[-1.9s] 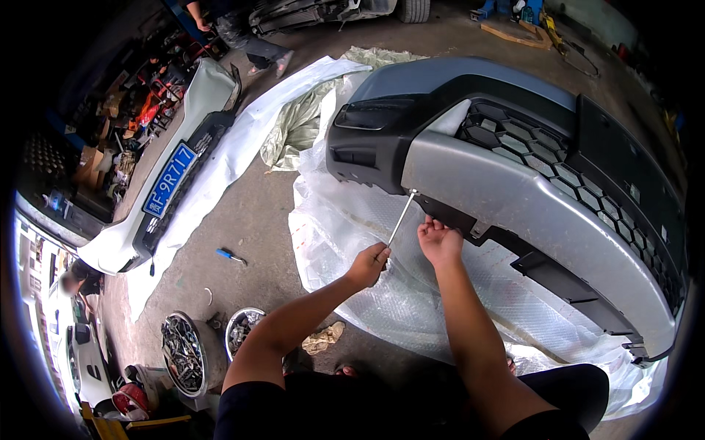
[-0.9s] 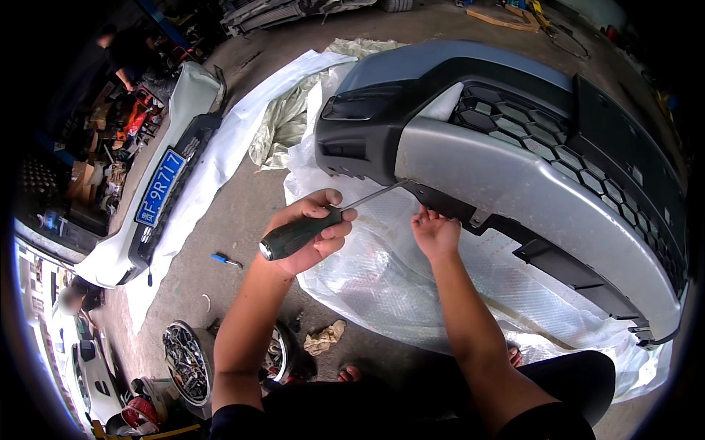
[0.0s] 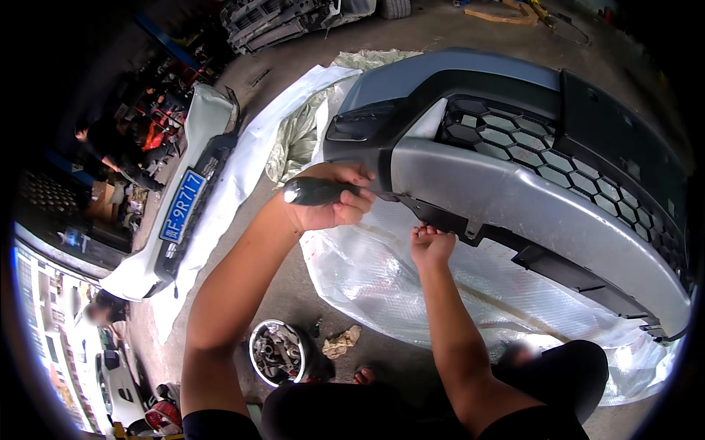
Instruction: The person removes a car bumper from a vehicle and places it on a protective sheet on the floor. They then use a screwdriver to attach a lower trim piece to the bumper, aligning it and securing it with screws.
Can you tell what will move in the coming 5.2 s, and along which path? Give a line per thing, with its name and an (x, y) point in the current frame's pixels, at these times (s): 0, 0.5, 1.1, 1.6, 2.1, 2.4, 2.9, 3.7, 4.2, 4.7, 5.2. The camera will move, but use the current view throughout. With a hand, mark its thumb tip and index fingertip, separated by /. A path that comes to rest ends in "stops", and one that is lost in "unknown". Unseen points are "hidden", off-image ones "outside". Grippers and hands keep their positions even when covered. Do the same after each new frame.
long screwdriver with dark green handle: (344, 194) (355, 209) (350, 269) (401, 265) (463, 271) (446, 269) (456, 237) (457, 246) (462, 247) (468, 251) (451, 300)
blue-grey bumper with honeycomb grille and silver trim: (512, 168) (503, 175) (513, 160) (513, 160) (522, 152) (511, 149) (510, 151) (509, 149) (509, 148) (511, 148) (507, 152)
left hand: (361, 177)/(371, 177) (367, 204)/(370, 202) (347, 285)/(351, 284) (375, 254)/(380, 254) (423, 199)/(429, 201) (417, 195)/(425, 197) (422, 197)/(426, 201) (422, 195)/(428, 203) (421, 195)/(428, 205) (424, 195)/(424, 208) (413, 195)/(420, 201)
right hand: (445, 222)/(437, 217) (446, 219)/(436, 213) (372, 272)/(357, 298) (381, 285)/(387, 296) (444, 284)/(449, 296) (424, 288)/(433, 293) (440, 244)/(448, 249) (438, 251)/(449, 258) (443, 253)/(453, 261) (448, 257)/(455, 264) (427, 311)/(433, 318)

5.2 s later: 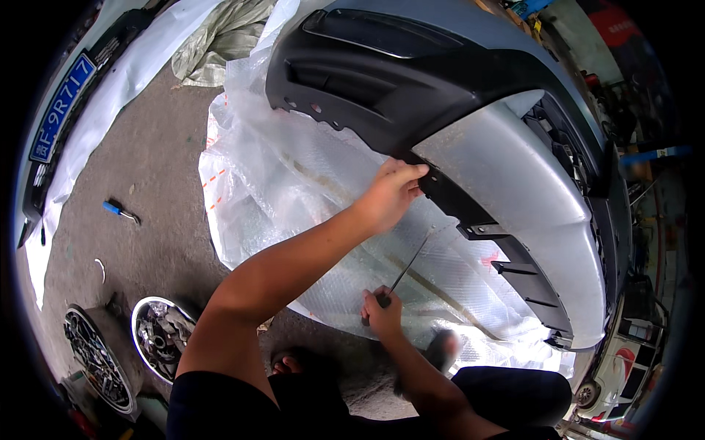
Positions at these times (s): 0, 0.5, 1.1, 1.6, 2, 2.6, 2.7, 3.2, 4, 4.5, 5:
long screwdriver with dark green handle: (395, 283) (459, 295) (562, 273) (524, 360) (509, 346) (676, 194) (570, 224) (627, 185) (586, 208) (650, 188) (656, 218)
blue-grey bumper with honeycomb grille and silver trim: (534, 165) (542, 163) (543, 160) (542, 160) (545, 156) (539, 156) (548, 154) (544, 154) (542, 152) stops
left hand: (419, 159)/(418, 168) (425, 140)/(432, 158) (424, 138)/(433, 154) (421, 144)/(431, 157) (429, 144)/(436, 159) (425, 144)/(433, 158) (430, 142)/(437, 158) (417, 145)/(425, 160) (429, 145)/(432, 164) stops
right hand: (365, 292)/(371, 300) (439, 327)/(447, 317) (551, 253)/(522, 254) (516, 382)/(504, 364) (510, 364)/(500, 347) (668, 228)/(643, 224) (580, 241)/(568, 261) (635, 202)/(620, 234) (596, 235)/(590, 270) (656, 184)/(646, 214) (656, 265)/(632, 295)

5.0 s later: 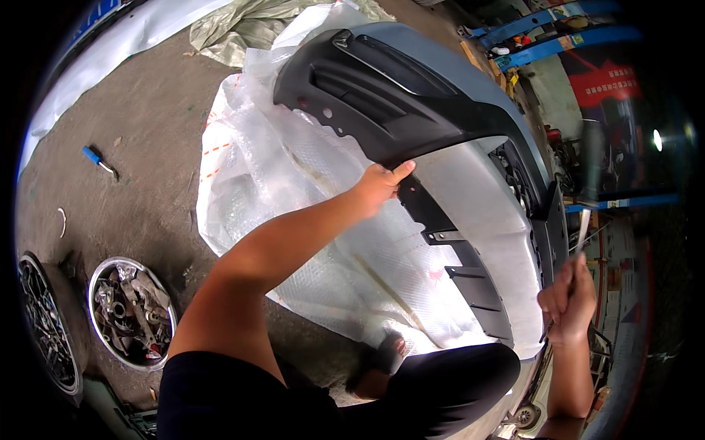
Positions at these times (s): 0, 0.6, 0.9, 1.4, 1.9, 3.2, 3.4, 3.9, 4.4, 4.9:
long screwdriver with dark green handle: (584, 225) (560, 285) (568, 308) (535, 299) (575, 372) (552, 336) (564, 340) (580, 344) (535, 383) (540, 376)
blue-grey bumper with honeycomb grille and silver trim: (493, 187) (500, 215) (493, 206) (488, 207) (493, 234) (498, 247) (499, 247) (500, 254) (496, 256) (516, 290)
left hand: (410, 164)/(408, 178) (409, 200)/(416, 216) (420, 202)/(428, 225) (414, 194)/(415, 218) (440, 276)/(424, 279) (481, 280)/(452, 279) (482, 280)/(449, 281) (453, 279)/(446, 267) (465, 305)/(470, 306) (489, 337)/(490, 344)
right hand: (586, 256)/(568, 277) (561, 312)/(547, 326) (556, 321)/(540, 332) (530, 318)/(521, 332) (583, 371)/(569, 368) (552, 342)/(544, 347) (564, 343)/(557, 347) (580, 346)/(566, 349) (537, 382)/(528, 382) (541, 378)/(536, 375)

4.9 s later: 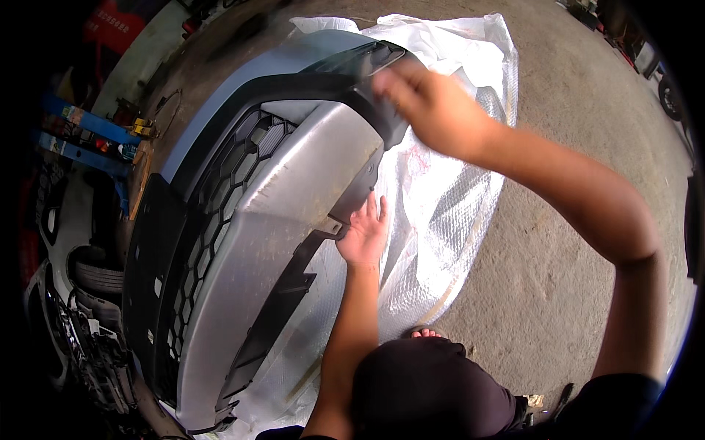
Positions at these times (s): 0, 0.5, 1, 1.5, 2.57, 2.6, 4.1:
long screwdriver with dark green handle: (377, 77) (368, 100) (354, 78) (341, 21) (258, 83) (256, 82) (228, 99)
blue-grey bumper with honeycomb grille and silver trim: (237, 225) (242, 243) (255, 257) (266, 263) (243, 225) (247, 225) (241, 231)
left hand: (340, 211)/(349, 214) (342, 237)/(350, 223) (283, 315)/(283, 304) (302, 304)/(306, 294) (234, 201)/(253, 156) (232, 201)/(255, 156) (234, 219)/(248, 167)
right hand: (380, 82)/(383, 89) (364, 100)/(390, 119) (351, 80)/(374, 102) (351, 13)/(333, 9) (236, 55)/(264, 84) (234, 57)/(263, 86) (201, 77)/(232, 96)

